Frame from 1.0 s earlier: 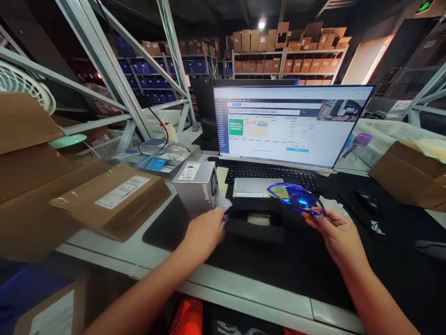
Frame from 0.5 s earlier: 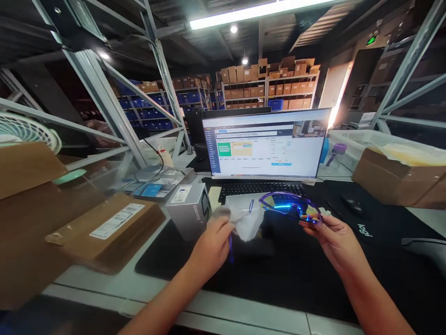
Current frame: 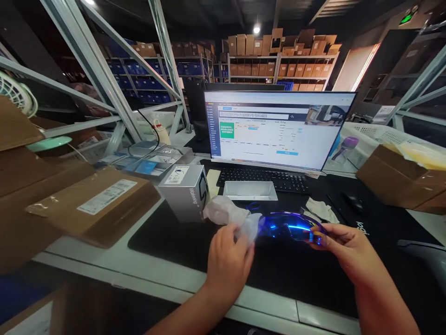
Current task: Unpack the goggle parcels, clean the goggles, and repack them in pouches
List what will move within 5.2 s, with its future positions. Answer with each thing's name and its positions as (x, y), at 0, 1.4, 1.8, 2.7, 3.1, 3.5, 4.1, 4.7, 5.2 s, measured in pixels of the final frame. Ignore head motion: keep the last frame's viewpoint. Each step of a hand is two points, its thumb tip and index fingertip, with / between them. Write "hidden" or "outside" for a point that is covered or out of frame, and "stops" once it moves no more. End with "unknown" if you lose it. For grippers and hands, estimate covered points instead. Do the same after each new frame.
blue mirrored goggles: (291, 228) (250, 249) (229, 245) hidden hidden hidden hidden hidden hidden
grey drawstring pouch: (231, 217) (217, 234) (207, 238) (209, 245) (211, 244) (235, 233) (229, 226) (241, 230) (250, 219)
left hand: (249, 243)/(246, 242) (234, 267)/(242, 267) (213, 269)/(220, 269) (196, 249)/(197, 240) (203, 239)/(210, 239) (237, 278)/(228, 257) (259, 272)/(256, 282) (227, 272)/(225, 283) (214, 243)/(217, 249)
right hand: (315, 237)/(311, 230) (265, 245)/(258, 244) (244, 243)/(233, 245) (228, 236)/(227, 247) (226, 243)/(227, 253) (250, 232)/(247, 237) (257, 226)/(252, 225) (297, 202)/(283, 187) (323, 175)/(321, 174)

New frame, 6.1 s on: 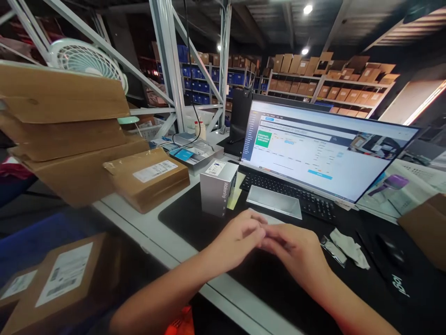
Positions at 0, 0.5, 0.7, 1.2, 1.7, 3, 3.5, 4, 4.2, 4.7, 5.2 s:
grey drawstring pouch: (270, 221) (271, 222) (272, 223) (269, 226) (269, 224) (285, 241) (278, 247) (275, 228) (271, 225) (277, 234) (275, 240)
left hand: (267, 229)/(262, 246) (275, 246)/(284, 234) (281, 251)/(290, 244) (280, 239)/(277, 242) (287, 247)/(283, 253) (282, 224)/(284, 228) (292, 249)/(286, 251) (282, 230)/(291, 233) (279, 235)/(296, 230) (282, 223)/(283, 229) (293, 226)/(285, 230)
right hand: (266, 239)/(258, 231) (274, 244)/(270, 245) (274, 248)/(272, 254) (278, 247)/(278, 234) (284, 245)/(285, 249) (299, 225)/(290, 217) (290, 246)/(268, 239) (292, 219)/(290, 215) (290, 220)/(285, 217) (292, 240)/(288, 220) (287, 235)/(289, 230)

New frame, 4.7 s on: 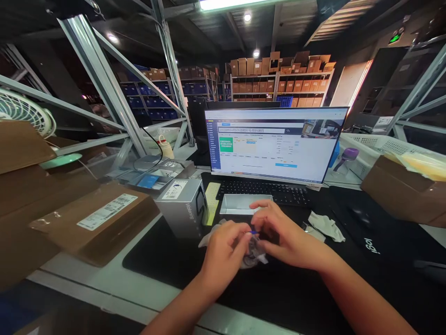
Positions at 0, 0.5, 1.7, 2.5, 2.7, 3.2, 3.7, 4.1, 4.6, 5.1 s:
grey drawstring pouch: (244, 247) (241, 255) (238, 251) (232, 243) (238, 247) (220, 244) (224, 245) (213, 235) (199, 179) (232, 260)
black zippered goggle case: hidden hidden hidden hidden hidden hidden hidden (238, 272) (244, 251) (246, 276)
left hand: (249, 232)/(252, 237) (255, 234)/(253, 238) (250, 239)/(259, 231) (256, 244)/(253, 267) (253, 242)/(251, 259) (219, 241)/(219, 239) (200, 248)/(204, 250) (205, 239)/(204, 236) (230, 265)/(236, 259) (226, 288)/(232, 280)
right hand: (261, 247)/(250, 228) (253, 245)/(253, 239) (265, 211)/(266, 216) (268, 239)/(255, 237) (265, 235)/(257, 233) (227, 266)/(230, 243) (238, 252)/(223, 229) (221, 261)/(206, 218) (194, 199)/(202, 174) (250, 266)/(238, 250)

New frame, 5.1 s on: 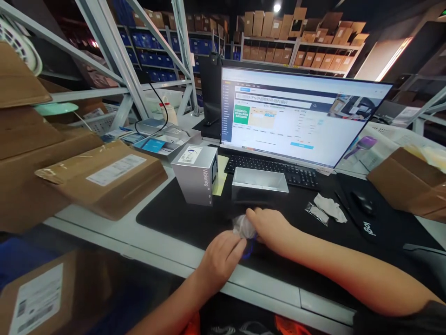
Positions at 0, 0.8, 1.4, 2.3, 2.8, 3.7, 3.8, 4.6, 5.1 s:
black zippered goggle case: (259, 240) (247, 237) (254, 237) (249, 218) (247, 223) (251, 231) (247, 229) (241, 238) (269, 240)
left hand: (239, 248)/(246, 242) (234, 242)/(231, 228) (242, 240)/(243, 222) (236, 229)/(234, 201) (236, 232)/(237, 205) (243, 246)/(250, 213) (240, 249)/(241, 207) (215, 226)/(207, 244) (280, 254)/(271, 235)
right hand: (259, 233)/(248, 219) (249, 237)/(239, 218) (267, 272)/(252, 235) (282, 224)/(271, 218) (276, 251)/(260, 222) (258, 256)/(253, 206) (259, 254)/(252, 210) (269, 251)/(245, 215) (255, 237)/(243, 222)

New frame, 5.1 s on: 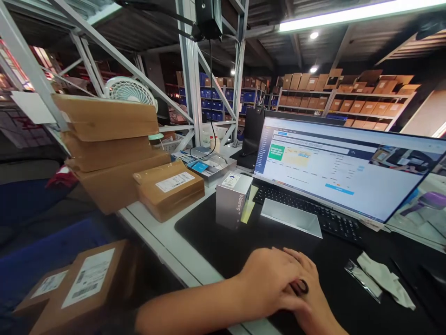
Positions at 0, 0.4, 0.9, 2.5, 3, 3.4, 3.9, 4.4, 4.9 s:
black zippered goggle case: (296, 287) (294, 279) (297, 291) (349, 283) (302, 256) (299, 253) (335, 242) (343, 266) (333, 279)
open grey box tray: (291, 220) (291, 220) (291, 220) (284, 259) (301, 261) (299, 258) (325, 255) (338, 276) (329, 287)
grey box lid with goggle picture: (233, 199) (233, 199) hidden hidden hidden hidden (239, 187) (258, 212) (258, 217)
left hand: (310, 308)/(300, 281) (281, 294)/(279, 250) (271, 317)/(290, 250) (279, 277)/(278, 282) (269, 267)/(276, 249) (252, 214)/(238, 189) (221, 178)/(224, 184) (242, 196)/(241, 202) (244, 201)/(239, 205)
right hand: (280, 278)/(269, 256) (314, 279)/(303, 268) (335, 279)/(316, 266) (384, 288)/(401, 267) (320, 266)/(335, 273) (333, 290)/(331, 236) (347, 281)/(366, 243) (359, 312)/(389, 271) (349, 323)/(381, 284)

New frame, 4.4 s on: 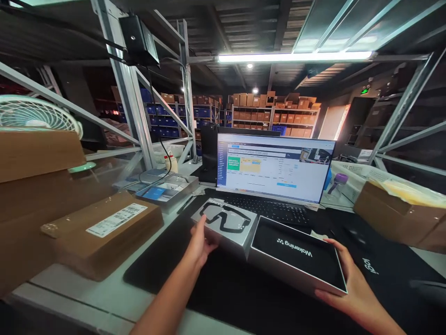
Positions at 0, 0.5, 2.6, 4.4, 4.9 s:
black zippered goggle case: (298, 250) (293, 265) hidden hidden hidden
open grey box tray: (296, 261) (292, 273) hidden hidden hidden
grey box lid with goggle picture: (225, 226) (227, 232) (268, 258) (265, 242) (261, 238)
grey handheld barcode scanner: (432, 292) (432, 292) hidden hidden outside
left hand: (205, 215)/(206, 221) (209, 219)/(205, 225) (250, 261)/(243, 236) (246, 259)/(239, 229) (244, 256)/(237, 224)
right hand: (315, 284)/(325, 241) (310, 298)/(322, 253) unknown

